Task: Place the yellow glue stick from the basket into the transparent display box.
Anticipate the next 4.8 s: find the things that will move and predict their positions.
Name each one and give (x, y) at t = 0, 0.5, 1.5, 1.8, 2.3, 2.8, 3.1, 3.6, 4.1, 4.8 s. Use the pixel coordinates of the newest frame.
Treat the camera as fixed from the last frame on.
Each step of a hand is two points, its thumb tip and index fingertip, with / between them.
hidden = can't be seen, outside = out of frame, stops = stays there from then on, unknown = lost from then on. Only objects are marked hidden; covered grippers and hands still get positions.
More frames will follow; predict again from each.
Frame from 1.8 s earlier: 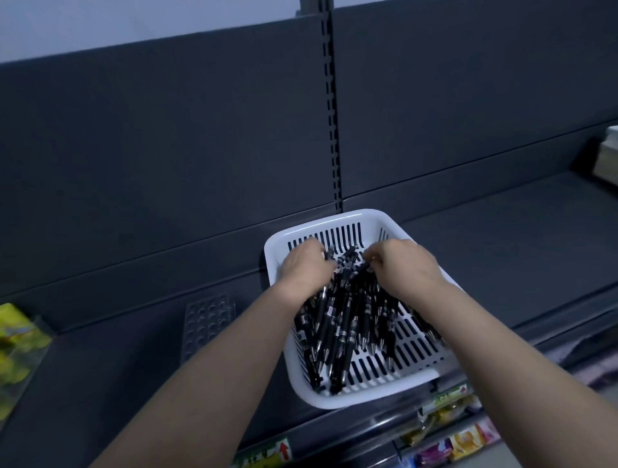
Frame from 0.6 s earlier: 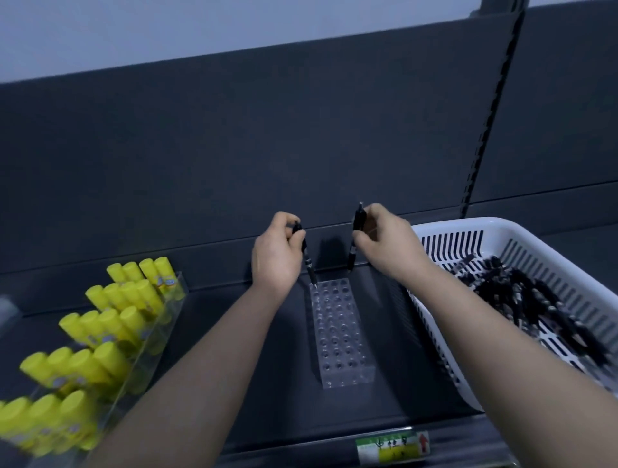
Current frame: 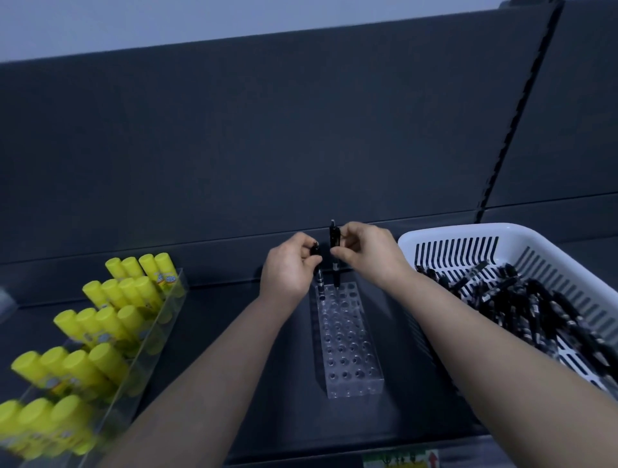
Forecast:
black gel pen: (335, 253) (327, 253) (329, 267) stops
black gel pen: hidden hidden hidden hidden hidden hidden (463, 253) (362, 238) (342, 252) (340, 266)
black gel pen: hidden hidden hidden hidden hidden hidden (489, 320) (436, 256) (385, 259) (364, 253)
left hand: (319, 255)/(315, 243) (314, 252)/(312, 244) (312, 256)/(309, 240) (322, 236)/(322, 217) (447, 271)/(458, 268) (475, 285)/(470, 269) (475, 236)/(466, 221) (362, 206)/(359, 195) (345, 220)/(341, 215) (341, 240)/(337, 235)
right hand: (333, 249)/(338, 244) (325, 246)/(333, 244) (328, 267)/(334, 255) (364, 259)/(358, 254) (543, 276)/(516, 269) (546, 301)/(527, 292) (495, 311)/(502, 308) (413, 228)/(414, 217) (369, 238)/(372, 224) (359, 231)/(362, 220)

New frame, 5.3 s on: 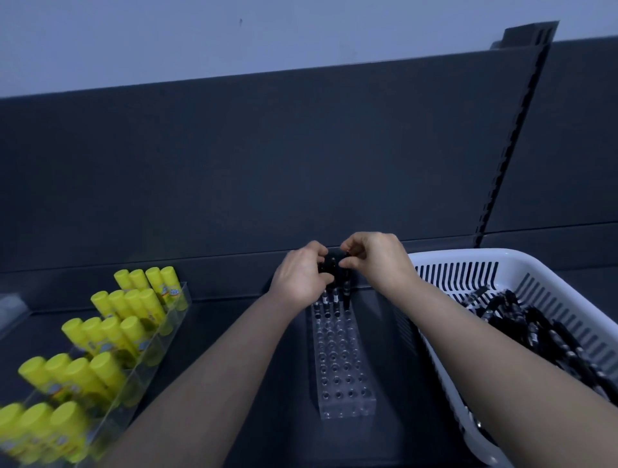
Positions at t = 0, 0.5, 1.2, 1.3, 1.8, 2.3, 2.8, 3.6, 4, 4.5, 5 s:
black gel pen: hidden hidden hidden hidden hidden hidden (480, 300) (313, 282) (318, 296) stops
black gel pen: hidden hidden hidden hidden hidden (566, 338) (596, 323) (367, 286) (356, 285) (331, 289) (322, 289)
left hand: (331, 273)/(325, 247) (332, 254)/(327, 226) (479, 325)/(482, 328) (498, 339)/(485, 333) (482, 323)/(476, 322) (480, 304)/(479, 296) (482, 287)/(484, 269) (313, 252)/(316, 239) (319, 271)/(320, 263) (303, 265)/(303, 244) (288, 267)/(286, 249)
right hand: (340, 263)/(341, 252) (353, 279)/(357, 249) (571, 326)/(536, 319) (575, 332)/(543, 322) (532, 333)/(535, 327) (569, 324)/(555, 295) (601, 297)/(582, 278) (364, 265)/(354, 250) (357, 263)/(348, 248) (333, 266)/(324, 250) (323, 263)/(315, 248)

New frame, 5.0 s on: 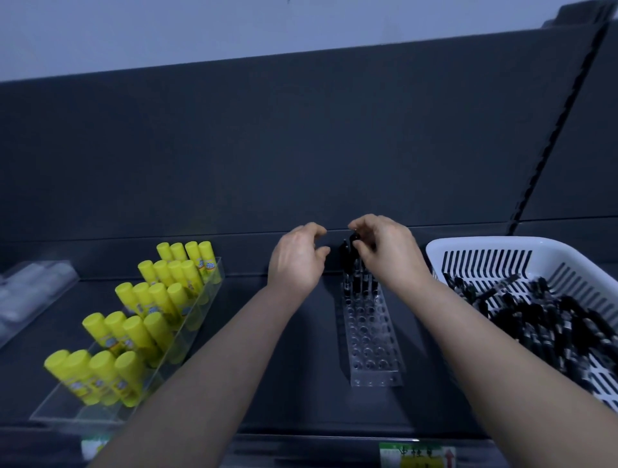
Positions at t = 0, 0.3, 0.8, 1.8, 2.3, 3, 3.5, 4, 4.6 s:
black gel pen: hidden hidden hidden hidden (523, 321) (476, 256) (379, 250) (374, 263) (365, 269)
black gel pen: hidden hidden hidden hidden hidden (541, 281) (422, 253) (404, 259) (384, 261)
left hand: (324, 243)/(321, 226) (317, 251)/(319, 234) (315, 249)/(319, 232) (487, 297)/(497, 303) (510, 297)/(515, 302) (477, 224)/(474, 215) (380, 215)/(382, 205) (380, 230)/(379, 220) (363, 236)/(358, 221)
right hand: (358, 240)/(352, 226) (360, 237)/(353, 222) (356, 257)/(357, 241) (596, 306)/(564, 298) (592, 310)/(563, 299) (525, 266)/(523, 256) (423, 224)/(415, 214) (407, 236)/(399, 226) (387, 235)/(382, 218)

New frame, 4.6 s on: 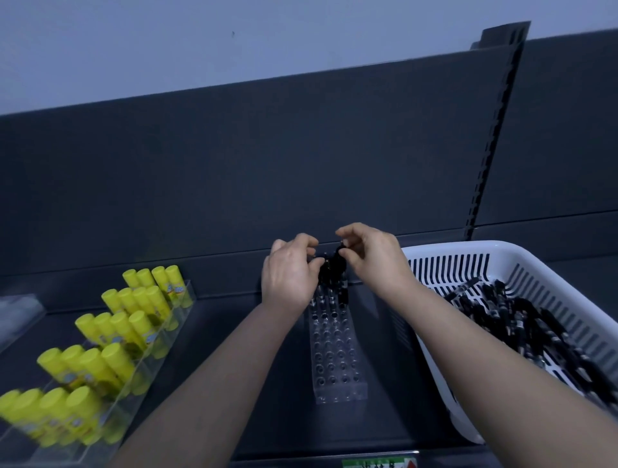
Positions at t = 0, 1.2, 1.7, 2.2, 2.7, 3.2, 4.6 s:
black gel pen: hidden hidden hidden (465, 308) (441, 289) (376, 259) (306, 293)
black gel pen: hidden hidden hidden hidden (482, 327) (434, 262) (319, 290)
left hand: (320, 252)/(315, 238) (357, 252)/(363, 244) (456, 315)/(464, 322) (456, 291)/(462, 289) (434, 269)/(431, 256) (365, 228)/(368, 206) (296, 275)/(297, 248)
right hand: (342, 250)/(337, 233) (419, 270)/(400, 265) (553, 309)/(524, 304) (529, 311)/(510, 308) (481, 306)/(494, 309) (431, 233)/(425, 226) (318, 272)/(315, 259)

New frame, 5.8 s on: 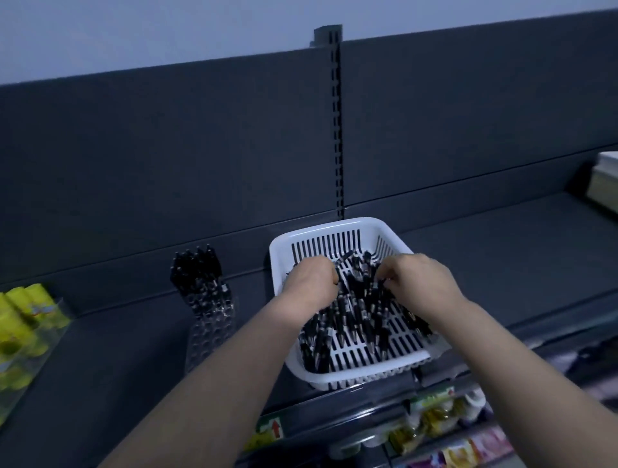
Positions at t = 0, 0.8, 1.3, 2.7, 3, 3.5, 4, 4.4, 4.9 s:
black gel pen: hidden hidden (343, 299) (203, 281) (202, 290) (181, 285) (177, 292) (189, 288) hidden
black gel pen: hidden hidden (372, 293) (225, 273) (222, 272) (206, 276) (215, 285) (217, 287) hidden
left hand: (324, 286)/(327, 294) (328, 274)/(327, 270) (335, 276)/(333, 271) (201, 251)/(205, 240) (198, 260)/(197, 249) (176, 252)/(179, 243) (183, 259)/(177, 260) (189, 255)/(189, 255) (202, 244)/(205, 242)
right hand: (391, 277)/(377, 275) (384, 272)/(366, 267) (380, 274)/(367, 269) (226, 256)/(217, 244) (224, 253)/(214, 238) (207, 252)/(198, 234) (215, 269)/(212, 244) (221, 274)/(220, 253) (241, 266)/(234, 252)

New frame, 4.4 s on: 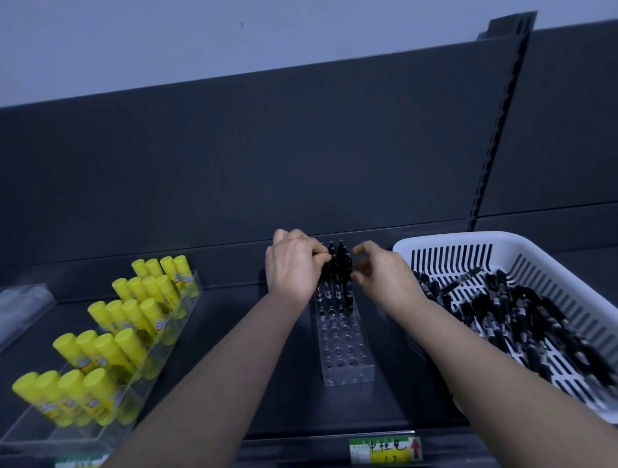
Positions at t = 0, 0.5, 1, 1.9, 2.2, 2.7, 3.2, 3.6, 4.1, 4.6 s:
black gel pen: hidden hidden hidden (452, 294) (441, 284) (371, 246) (321, 285) (321, 296) stops
black gel pen: hidden hidden hidden hidden (480, 327) (432, 245) (360, 279) (351, 281) (328, 284) (330, 293)
left hand: (329, 250)/(327, 249) (351, 241)/(352, 239) (452, 297)/(465, 304) (451, 265)/(447, 258) (443, 257)/(434, 247) (373, 217)/(371, 207) (322, 257)/(319, 248) (320, 271)/(315, 264) (301, 267)/(294, 253) (290, 268)/(288, 252)
right hand: (355, 273)/(354, 251) (379, 267)/(371, 252) (559, 304)/(532, 297) (511, 295)/(487, 291) (478, 310)/(490, 305) (440, 219)/(428, 204) (358, 258)/(359, 247) (350, 259)/(349, 247) (323, 260)/(324, 245) (327, 285)/(329, 265)

